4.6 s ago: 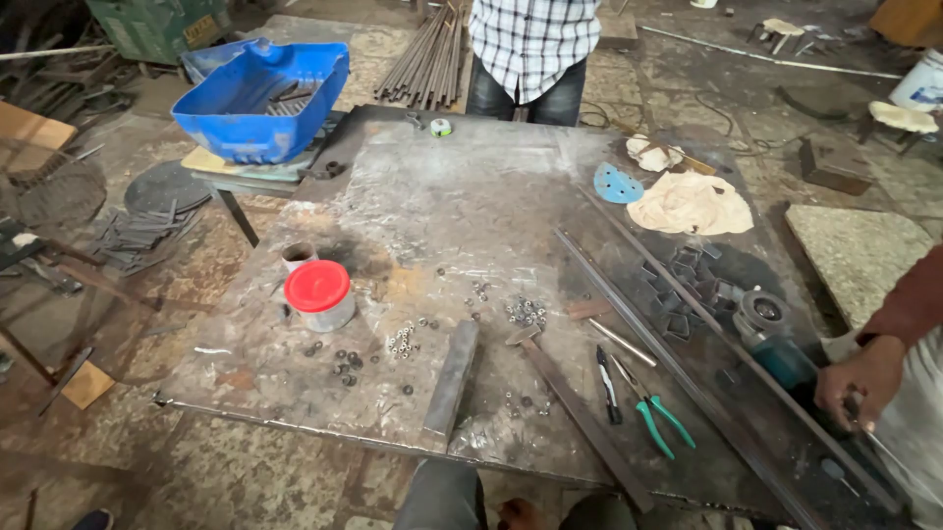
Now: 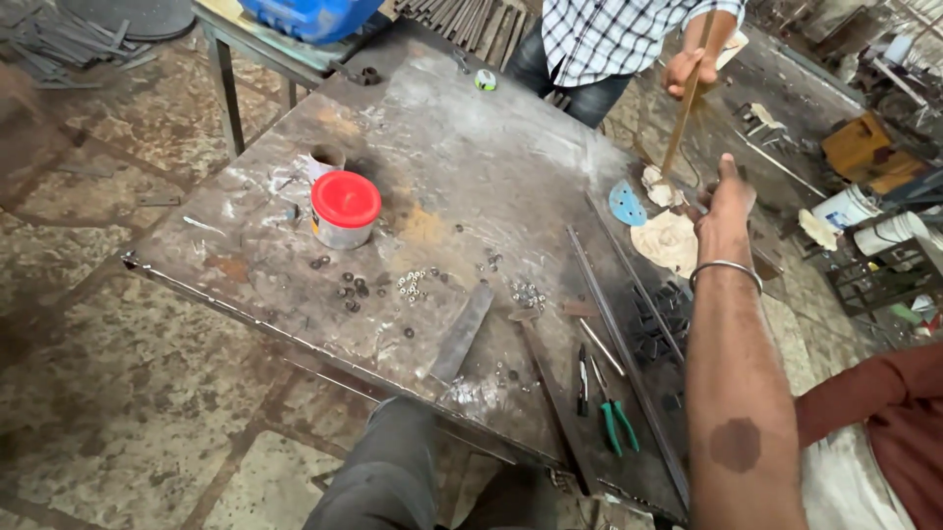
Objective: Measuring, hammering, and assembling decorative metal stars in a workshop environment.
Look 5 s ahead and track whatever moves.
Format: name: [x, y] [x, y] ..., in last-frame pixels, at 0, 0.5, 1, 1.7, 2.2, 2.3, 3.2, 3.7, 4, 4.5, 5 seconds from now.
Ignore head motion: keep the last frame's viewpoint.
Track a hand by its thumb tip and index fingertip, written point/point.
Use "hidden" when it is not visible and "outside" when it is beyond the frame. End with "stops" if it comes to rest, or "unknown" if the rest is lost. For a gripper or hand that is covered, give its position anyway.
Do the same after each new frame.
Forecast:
brass half-star with angled strip: [687, 100] [653, 104] [610, 244] [590, 457] [594, 478] [603, 476] [604, 448] [531, 402] [440, 372] [360, 449] [380, 470]
metal hammer: [551, 393] [551, 393] [551, 393] [551, 393] [551, 393] [551, 393] [551, 393] [551, 393] [551, 393] [551, 393] [465, 364]
right hand: [727, 153]/[718, 169] [651, 139]/[635, 154] [593, 301]/[579, 312] [581, 522]/[579, 529] [602, 514]/[607, 515] [626, 506]/[631, 513] [644, 496]/[663, 509] [519, 457]/[525, 449] [430, 456]/[429, 441] [565, 434]/[579, 421] [545, 416]/[563, 399]

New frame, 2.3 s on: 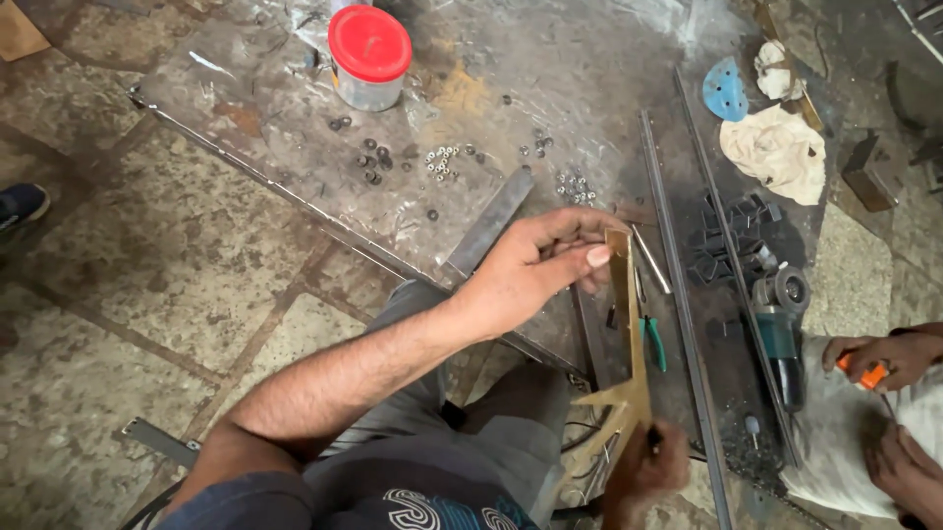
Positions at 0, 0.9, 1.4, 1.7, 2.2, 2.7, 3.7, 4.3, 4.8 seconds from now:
brass half-star with angled strip: [631, 390] [641, 365] [569, 295] [473, 242] [379, 302] [394, 327] stops
metal hammer: [589, 327] [589, 327] [589, 327] [589, 327] [589, 327] [488, 236] [415, 262] [413, 258] [414, 246]
left hand: [601, 255]/[623, 233] [582, 248]/[614, 223] [405, 249]/[409, 225] [437, 285]/[458, 271] [373, 305]/[370, 312] [391, 336]/[391, 364] [392, 329]/[393, 349] stops
right hand: [644, 415]/[648, 423] [668, 414]/[685, 431] [543, 346]/[551, 339] [452, 323]/[454, 308] [600, 333]/[620, 323] [583, 310]/[608, 298] [549, 341]/[551, 348] [556, 335]/[554, 325] [555, 321]/[558, 316]

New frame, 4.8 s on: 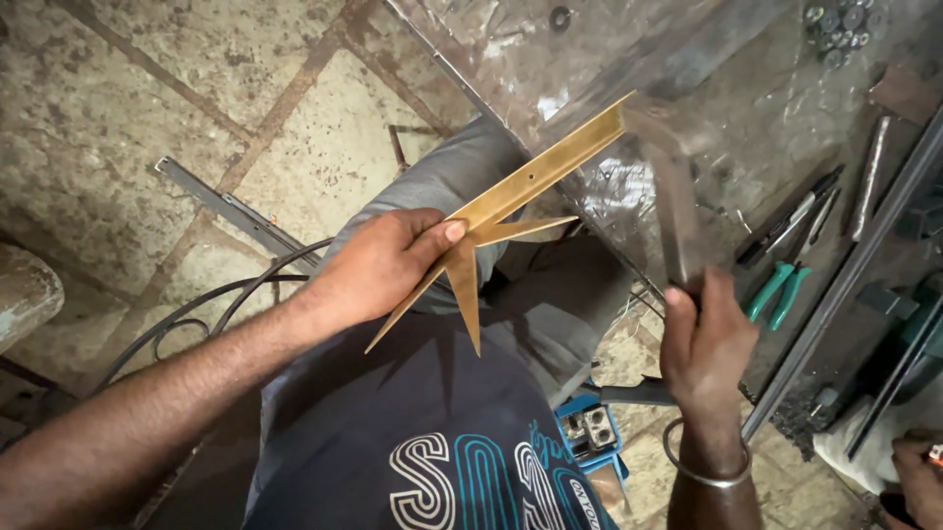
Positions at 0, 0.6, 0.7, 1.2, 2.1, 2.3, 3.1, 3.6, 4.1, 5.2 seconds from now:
brass half-star with angled strip: [460, 233] [461, 232] [461, 233] [462, 234] [469, 231] [467, 231] [466, 231] [461, 233] [468, 231] [544, 270]
metal hammer: [676, 221] [710, 222] [683, 220] [723, 225] [686, 228] [681, 208] [730, 236] [708, 216] [803, 182] [778, 271]
left hand: [458, 227]/[454, 249] [460, 227]/[449, 253] [459, 226]/[448, 253] [460, 228]/[454, 250] [468, 227]/[459, 248] [467, 226]/[456, 247] [465, 227]/[453, 253] [462, 228]/[452, 254] [462, 233]/[451, 267] [538, 261]/[522, 273]
right hand: [684, 285]/[684, 274] [692, 288]/[697, 267] [686, 280]/[693, 264] [699, 291]/[698, 282] [679, 289]/[684, 279] [691, 280]/[690, 279] [702, 295]/[698, 282] [698, 282]/[700, 279] [758, 249]/[777, 242] [546, 303]/[569, 272]

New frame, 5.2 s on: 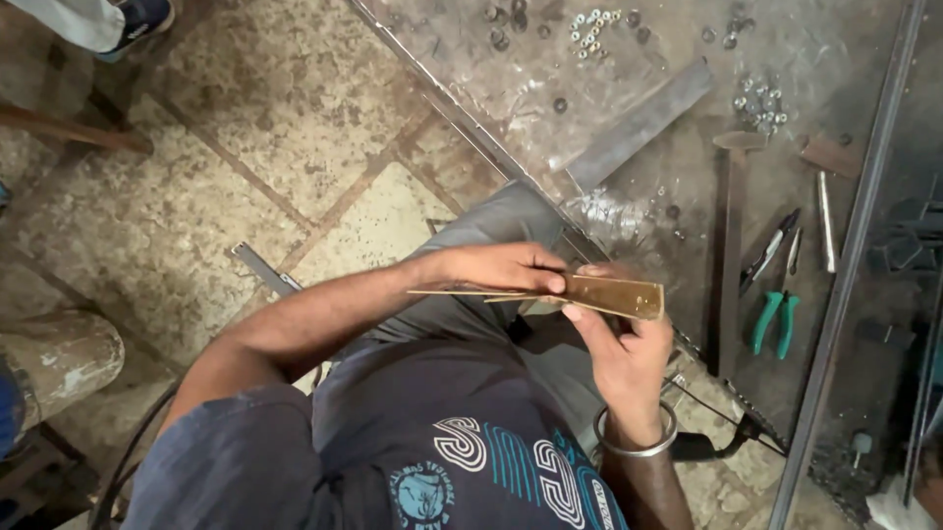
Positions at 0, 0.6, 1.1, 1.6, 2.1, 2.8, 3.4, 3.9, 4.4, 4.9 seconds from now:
brass half-star with angled strip: [567, 289] [561, 298] [569, 302] [548, 275] [483, 262] [470, 253] [475, 253] [477, 251] [471, 254] [469, 255]
metal hammer: [732, 250] [732, 250] [732, 250] [732, 250] [732, 250] [738, 207] [645, 237] [674, 262] [661, 244] [653, 240]
left hand: [562, 286]/[547, 302] [560, 292]/[558, 301] [565, 292]/[577, 295] [551, 280]/[535, 283] [492, 261]/[482, 272] [477, 247]/[463, 274] [480, 244]/[469, 269] [481, 243]/[473, 263] [477, 243]/[470, 267] [474, 244]/[467, 268]
right hand: [572, 306]/[589, 278] [557, 315]/[583, 288] [557, 317]/[587, 285] [595, 303]/[614, 274] [577, 260]/[581, 231] [724, 262]/[761, 243] [668, 305]/[663, 321] [676, 323]/[677, 312] [675, 302]/[681, 296] [662, 295]/[676, 298]

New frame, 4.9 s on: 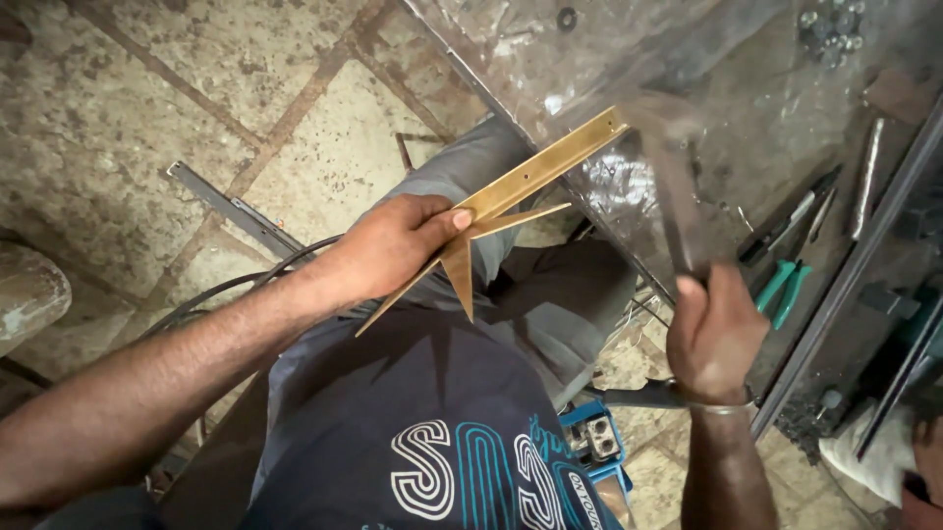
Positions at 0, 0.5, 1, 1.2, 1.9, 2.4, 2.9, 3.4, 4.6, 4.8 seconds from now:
brass half-star with angled strip: [461, 225] [456, 230] [455, 231] [458, 250] [464, 249] [496, 185] [684, 270] [734, 266] [567, 179] [564, 172]
metal hammer: [681, 213] [675, 200] [788, 186] [781, 209] [764, 155] stops
left hand: [467, 214]/[459, 238] [461, 220]/[445, 251] [458, 224]/[441, 254] [466, 239]/[447, 264] [470, 250]/[455, 248] [504, 183]/[490, 190] [708, 296]/[714, 212] [787, 288]/[762, 199] [547, 189]/[550, 218] [544, 183]/[550, 210]
right hand: [681, 274]/[694, 275] [693, 276]/[700, 283] [751, 268]/[748, 273] [756, 256]/[786, 260] [640, 268]/[644, 241] [714, 156]/[696, 149] [817, 107]/[791, 76] [811, 109]/[775, 82] [737, 77]/[741, 68] [786, 164]/[819, 164]

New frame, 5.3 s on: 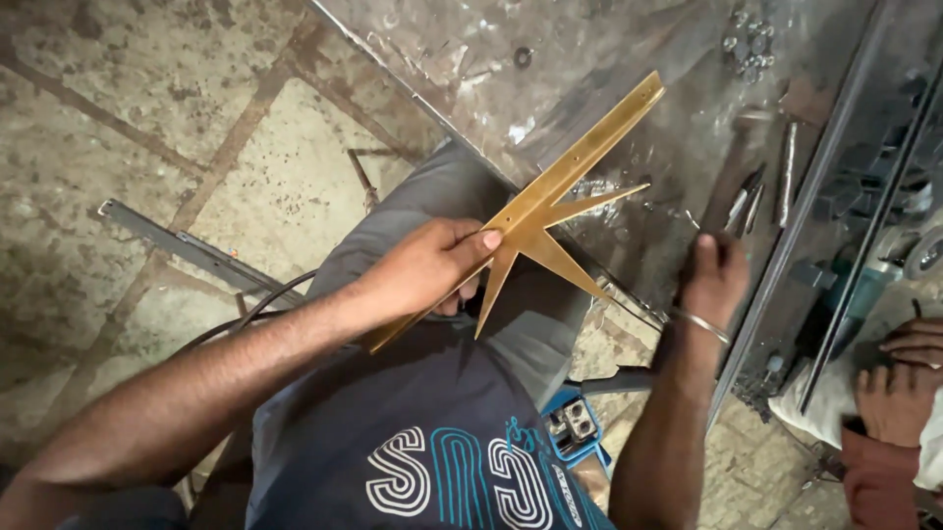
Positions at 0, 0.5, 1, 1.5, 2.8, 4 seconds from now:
brass half-star with angled strip: [516, 224] [515, 230] [510, 227] [508, 229] [513, 235] [675, 171]
metal hammer: [725, 199] [683, 189] [678, 168] [753, 202] [742, 179] hidden
left hand: [496, 238]/[496, 266] [495, 239]/[495, 258] [491, 240]/[495, 250] [489, 242]/[489, 261] [492, 254]/[497, 250] [666, 212]/[678, 208]
right hand: [699, 237]/[710, 233] [675, 249]/[702, 226] [669, 236]/[695, 212] [714, 254]/[722, 227] [715, 214]/[757, 198] [726, 149]/[717, 95]

